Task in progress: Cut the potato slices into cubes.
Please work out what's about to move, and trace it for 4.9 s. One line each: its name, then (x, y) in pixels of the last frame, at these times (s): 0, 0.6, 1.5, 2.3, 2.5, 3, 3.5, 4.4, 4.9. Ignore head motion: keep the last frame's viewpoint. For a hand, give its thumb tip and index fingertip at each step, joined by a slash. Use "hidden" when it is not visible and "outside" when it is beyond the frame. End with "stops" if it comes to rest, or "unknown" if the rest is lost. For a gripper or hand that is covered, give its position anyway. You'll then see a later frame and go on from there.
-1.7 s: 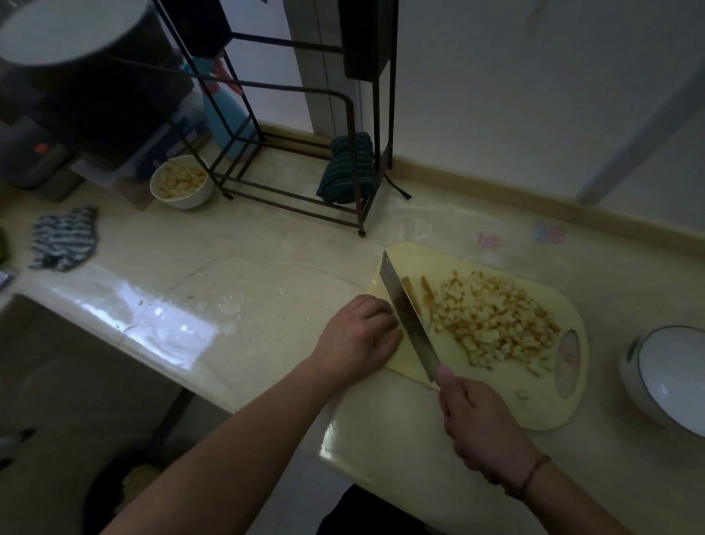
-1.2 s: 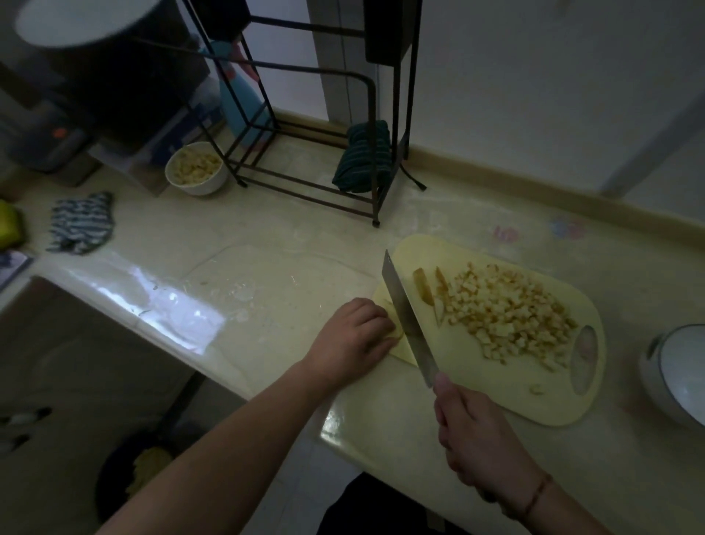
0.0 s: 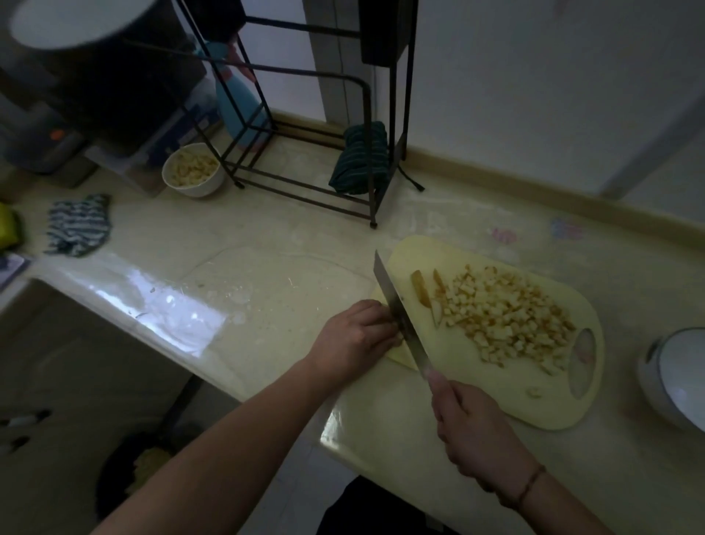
steel cleaver with dark handle: (405, 327) (418, 366) (508, 382) (466, 354) (478, 363) (454, 354) (452, 352) (436, 347) (435, 346)
bunch of potato strips: hidden (404, 315) (407, 334) (407, 326) (401, 319) (406, 323) (401, 325) (409, 319) (409, 322)
left hand: (399, 334)/(395, 328) (409, 351)/(394, 324) (398, 337)/(416, 321) (400, 336)/(382, 334) (393, 316)/(384, 305) (368, 339)/(373, 331) (401, 301)/(400, 293) (407, 331)/(400, 306) (416, 337)/(400, 313)
right hand: (429, 373)/(444, 420) (425, 402)/(455, 427) (547, 438)/(556, 495) (499, 404)/(515, 455) (510, 412)/(530, 465) (486, 395)/(503, 446) (483, 395)/(498, 445) (463, 386)/(476, 436) (463, 394)/(481, 445)

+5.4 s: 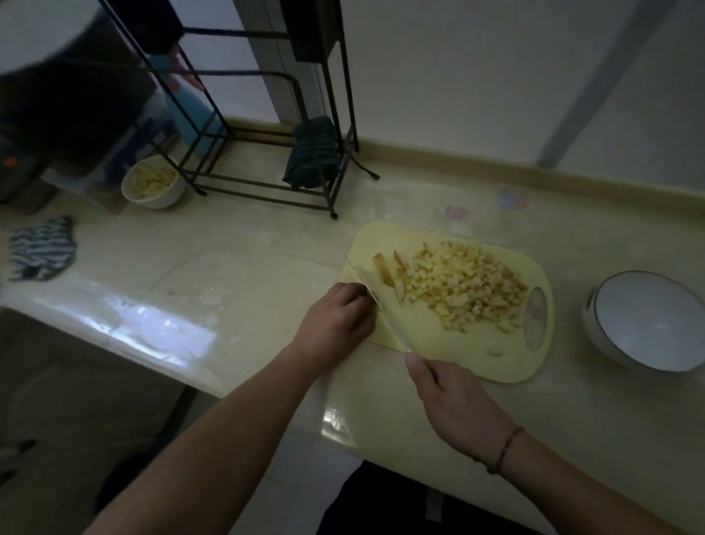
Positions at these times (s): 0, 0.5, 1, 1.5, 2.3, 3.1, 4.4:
steel cleaver with dark handle: (386, 317) (381, 300) (385, 291) (376, 300) (382, 297) (368, 304) (372, 298)
right hand: (407, 352)/(433, 395) (405, 336)/(428, 383) (412, 319)/(428, 364) (399, 335)/(423, 381) (402, 333)/(421, 379) (389, 340)/(406, 384) (392, 331)/(410, 374)

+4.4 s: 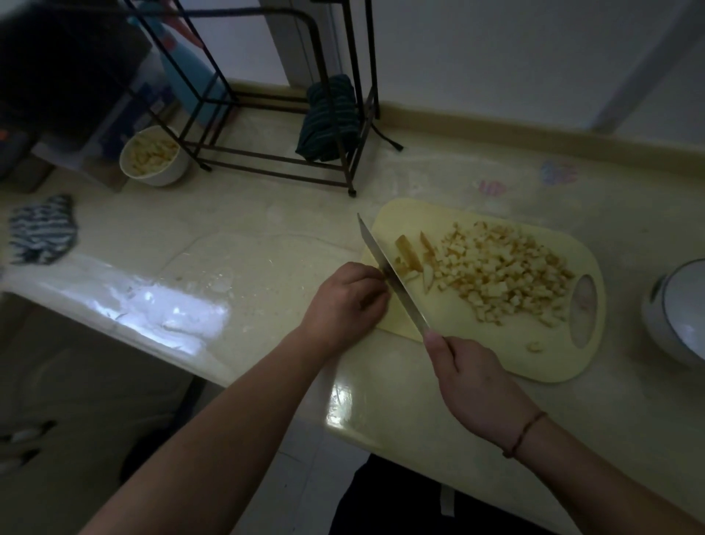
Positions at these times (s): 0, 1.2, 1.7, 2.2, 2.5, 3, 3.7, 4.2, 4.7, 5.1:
steel cleaver with dark handle: (401, 289) (395, 288) (401, 292) (423, 290) (416, 290) (418, 289) (518, 325) (575, 299) (560, 296) (517, 302)
bunch of potato strips: hidden hidden (382, 286) (391, 277) (392, 277) (392, 278) (454, 300) hidden hidden hidden
left hand: (384, 291)/(381, 286) (378, 289)/(378, 287) (382, 293)/(375, 280) (393, 292)/(386, 275) (389, 288)/(387, 271) (392, 285)/(388, 269) (458, 312)/(448, 295) (444, 275)/(446, 261) (437, 262)/(433, 257) (397, 292)/(390, 286)
right hand: (425, 327)/(444, 376) (417, 330)/(436, 378) (423, 328)/(441, 380) (454, 332)/(463, 381) (444, 334)/(460, 385) (444, 329)/(469, 379) (580, 361)/(608, 412) (655, 365)/(644, 410) (631, 355)/(626, 406) (570, 347)/(577, 403)

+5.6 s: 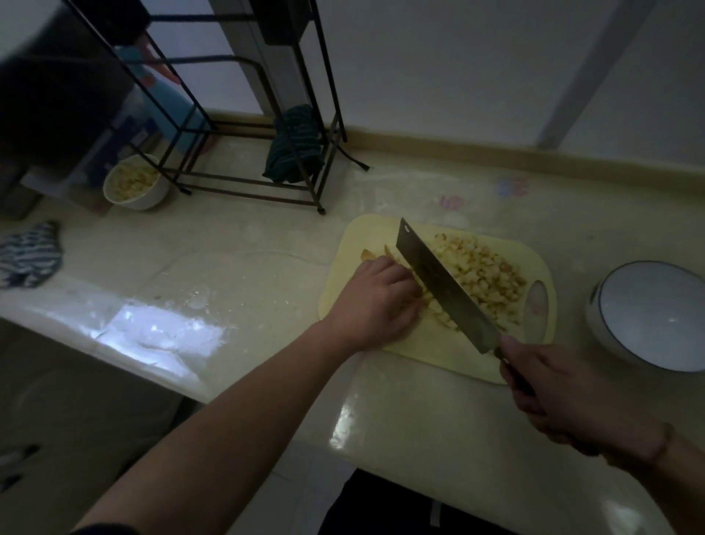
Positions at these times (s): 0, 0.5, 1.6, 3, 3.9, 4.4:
steel cleaver with dark handle: (455, 297) (470, 285) (396, 298) (351, 314) (357, 313) (358, 313)
wide potato slice with brown skin: (369, 256) hidden (337, 292) (338, 314) hidden hidden
thin potato strip with brown skin: (388, 253) (388, 253) (388, 253) (354, 328) hidden hidden
left hand: (417, 302)/(414, 291) (380, 264)/(387, 254) (335, 287)/(334, 274) (352, 318)/(337, 299) (351, 319)/(349, 310) (359, 318)/(359, 318)
right hand: (498, 335)/(517, 386) (513, 332)/(532, 387) (425, 337)/(438, 381) (378, 345)/(392, 390) (389, 348)/(417, 395) (391, 350)/(419, 394)

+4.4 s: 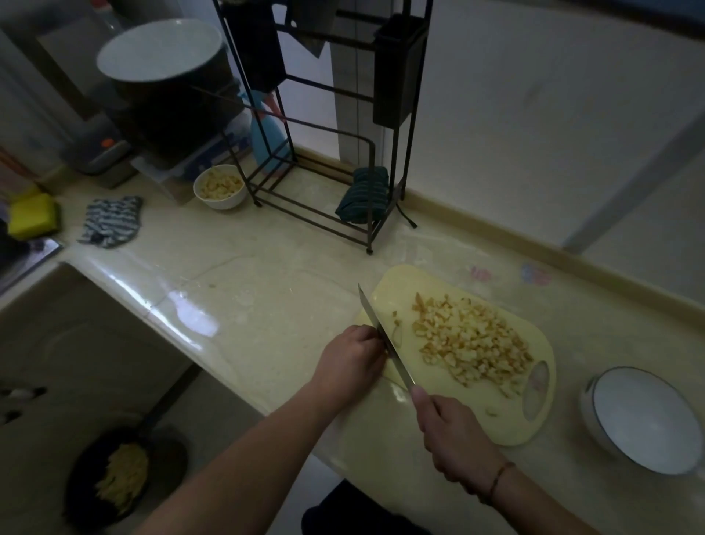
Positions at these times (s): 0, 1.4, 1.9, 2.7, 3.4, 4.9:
steel cleaver with dark handle: (391, 346) (394, 341) (398, 344) (393, 345) (429, 362) (420, 347)
left hand: (385, 351)/(382, 351) (386, 346)/(387, 343) (387, 347)/(388, 346) (363, 262)/(372, 256) (396, 314)/(396, 318) (407, 298)/(418, 296)
right hand: (413, 384)/(428, 429) (419, 374)/(441, 417) (423, 378)/(447, 417) (416, 384)/(436, 426) (436, 388)/(453, 428) (426, 383)/(430, 413)

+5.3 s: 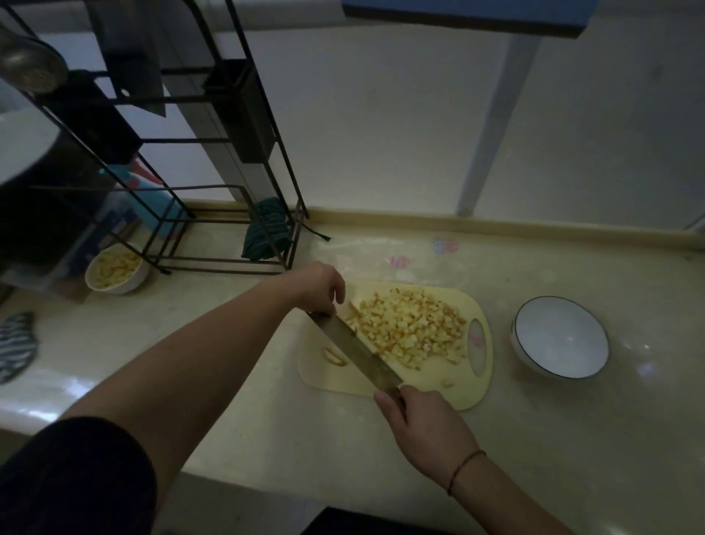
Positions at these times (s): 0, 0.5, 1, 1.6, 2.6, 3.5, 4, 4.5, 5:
steel cleaver with dark handle: (361, 356) (343, 352) (340, 366) (342, 365) (390, 351) (397, 318) (402, 313) (380, 328) (360, 350)
left hand: (334, 308)/(341, 300) (288, 242)/(298, 231) (328, 370)/(346, 327) (331, 350)/(344, 346) (320, 364)/(319, 349) (350, 348)/(331, 338) (354, 332)/(340, 320) (320, 346)/(322, 337) (337, 368)/(327, 348)
right hand: (377, 390)/(397, 415) (368, 390)/(391, 426) (358, 379)/(382, 410) (359, 378)/(382, 411) (427, 378)/(440, 422) (437, 347)/(440, 390) (438, 342)/(442, 385) (415, 353)/(427, 392) (389, 372)/(412, 405)

